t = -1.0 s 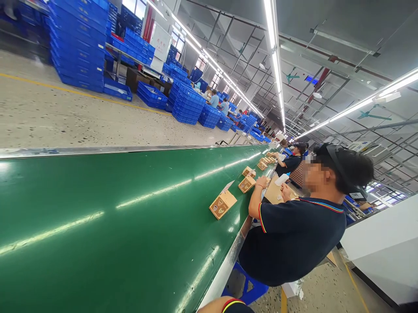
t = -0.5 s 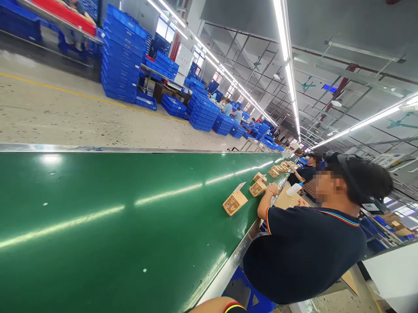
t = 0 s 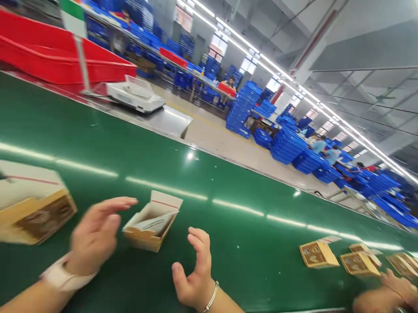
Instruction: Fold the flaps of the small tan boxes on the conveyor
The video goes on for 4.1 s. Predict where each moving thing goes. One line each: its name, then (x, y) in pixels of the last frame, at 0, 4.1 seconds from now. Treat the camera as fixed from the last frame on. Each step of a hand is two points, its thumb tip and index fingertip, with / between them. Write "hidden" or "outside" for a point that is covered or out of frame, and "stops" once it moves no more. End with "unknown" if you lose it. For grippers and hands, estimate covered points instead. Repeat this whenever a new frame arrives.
small tan box: (34, 210) (202, 241)
left hand: (124, 212)/(132, 204) (204, 222)/(202, 214)
right hand: (179, 264)/(188, 235) (213, 221)/(214, 212)

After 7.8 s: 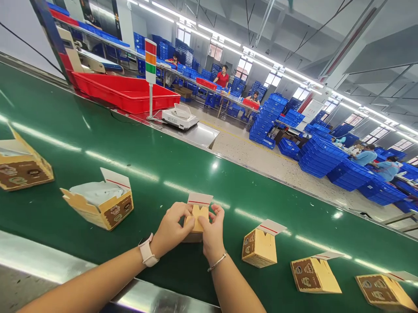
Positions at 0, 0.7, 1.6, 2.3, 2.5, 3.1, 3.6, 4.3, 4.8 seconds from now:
small tan box: (198, 219) (253, 243) stops
small tan box: (101, 203) (101, 203) (159, 221) (175, 233) (257, 273) stops
small tan box: (23, 165) (23, 165) (23, 165) (23, 165) (23, 165) (134, 216) (149, 232) (178, 239) (189, 248)
left hand: (190, 216)/(188, 218) (121, 226)/(92, 218) (153, 221)/(161, 225) (182, 222)/(183, 210) (161, 214)/(154, 204) (142, 221)/(113, 204) (150, 237)/(154, 224) (168, 236)/(166, 245) (191, 238)/(196, 227)
right hand: (199, 219)/(209, 207) (202, 249)/(219, 234) (158, 227)/(161, 236) (181, 229)/(184, 213) (205, 222)/(214, 210) (133, 263)/(148, 222) (129, 253)/(142, 238) (169, 249)/(168, 237) (195, 242)/(198, 228)

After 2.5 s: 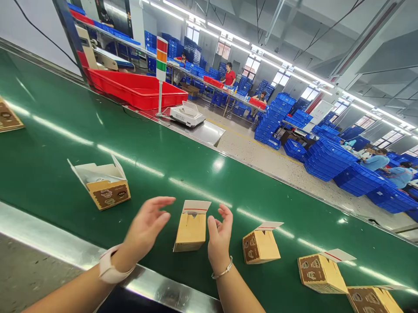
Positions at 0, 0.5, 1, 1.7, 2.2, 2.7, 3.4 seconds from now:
small tan box: (191, 230) (191, 230) (191, 230) (191, 230) (191, 230) (191, 230) (306, 282)
small tan box: (104, 185) (146, 209) (159, 225) (184, 233) (193, 244) (207, 255) (229, 260)
left hand: (169, 208)/(162, 198) (150, 214)/(124, 196) (158, 230)/(161, 218) (175, 230)/(172, 239) (196, 234)/(201, 223) (187, 260)/(194, 218) (215, 271)/(221, 241)
right hand: (210, 219)/(218, 208) (141, 254)/(156, 215) (138, 244)/(150, 231) (175, 243)/(174, 231) (200, 238)/(203, 225) unknown

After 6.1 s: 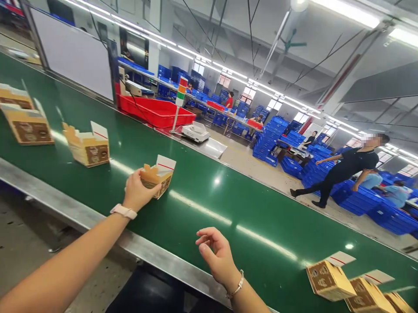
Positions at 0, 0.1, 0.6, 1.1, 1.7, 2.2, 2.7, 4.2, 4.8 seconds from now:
small tan box: (157, 178) (162, 185) (183, 206) (193, 216) (207, 220) (217, 227) (227, 233) (227, 233) (287, 265)
small tan box: (90, 148) (90, 148) (90, 148) (90, 148) (90, 148) (90, 148) (90, 148) (214, 224) (266, 258)
left hand: (160, 180)/(143, 170) (165, 187)/(149, 174) (181, 216)/(175, 200) (182, 215)/(192, 208) (201, 216)/(203, 212) (211, 234)/(216, 228) (140, 167)/(102, 157) (205, 218)/(202, 210) (248, 283)/(254, 247)
right hand: (199, 245)/(196, 235) (188, 236)/(187, 224) (175, 226)/(179, 202) (192, 220)/(189, 208) (207, 216)/(213, 210) (214, 227)/(213, 218) (256, 251)/(261, 243) (220, 231)/(228, 224) (276, 277)/(297, 276)

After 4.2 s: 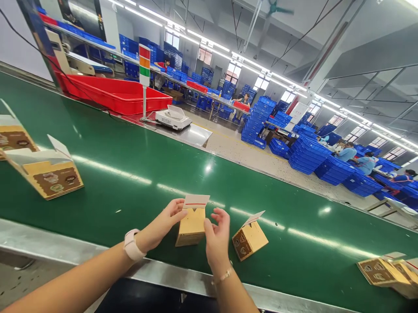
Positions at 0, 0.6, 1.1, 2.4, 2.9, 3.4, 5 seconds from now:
small tan box: (250, 238) (275, 243) (297, 244) (338, 249) stops
small tan box: (191, 224) (255, 246) (267, 250) (367, 263) stops
small tan box: (51, 174) (51, 174) hidden (129, 196) (196, 218) (210, 227) (306, 248)
small tan box: (12, 139) (12, 139) (12, 139) (12, 139) (12, 139) (12, 139) (146, 180)
left hand: (189, 212)/(188, 203) (240, 264)/(244, 230) (254, 269)/(257, 235) (135, 196)/(116, 186) (196, 231)/(182, 211) (195, 229)/(204, 220) (150, 187)/(120, 171)
right hand: (207, 223)/(216, 213) (266, 255)/(285, 250) (294, 249)/(307, 239) unknown

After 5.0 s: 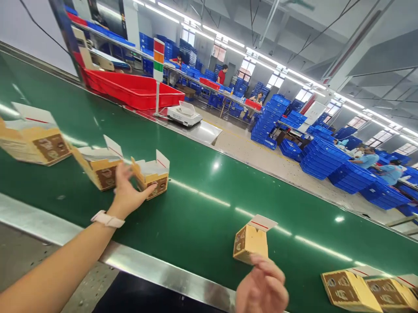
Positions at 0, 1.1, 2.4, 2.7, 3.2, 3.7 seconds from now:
small tan box: (152, 177) (195, 218) (225, 235) (252, 243) stops
small tan box: (101, 167) (101, 167) (101, 167) (101, 167) (186, 210) (201, 215)
left hand: (156, 184)/(130, 165) (184, 217)/(192, 220) (222, 221)/(220, 214) (178, 218)/(152, 208) (190, 223)/(184, 201) (192, 213)/(188, 221)
right hand: (261, 286)/(264, 280) (192, 226)/(196, 206) (231, 223)/(232, 219) (224, 259)/(236, 251) (170, 235)/(182, 210) (198, 219)/(198, 212)

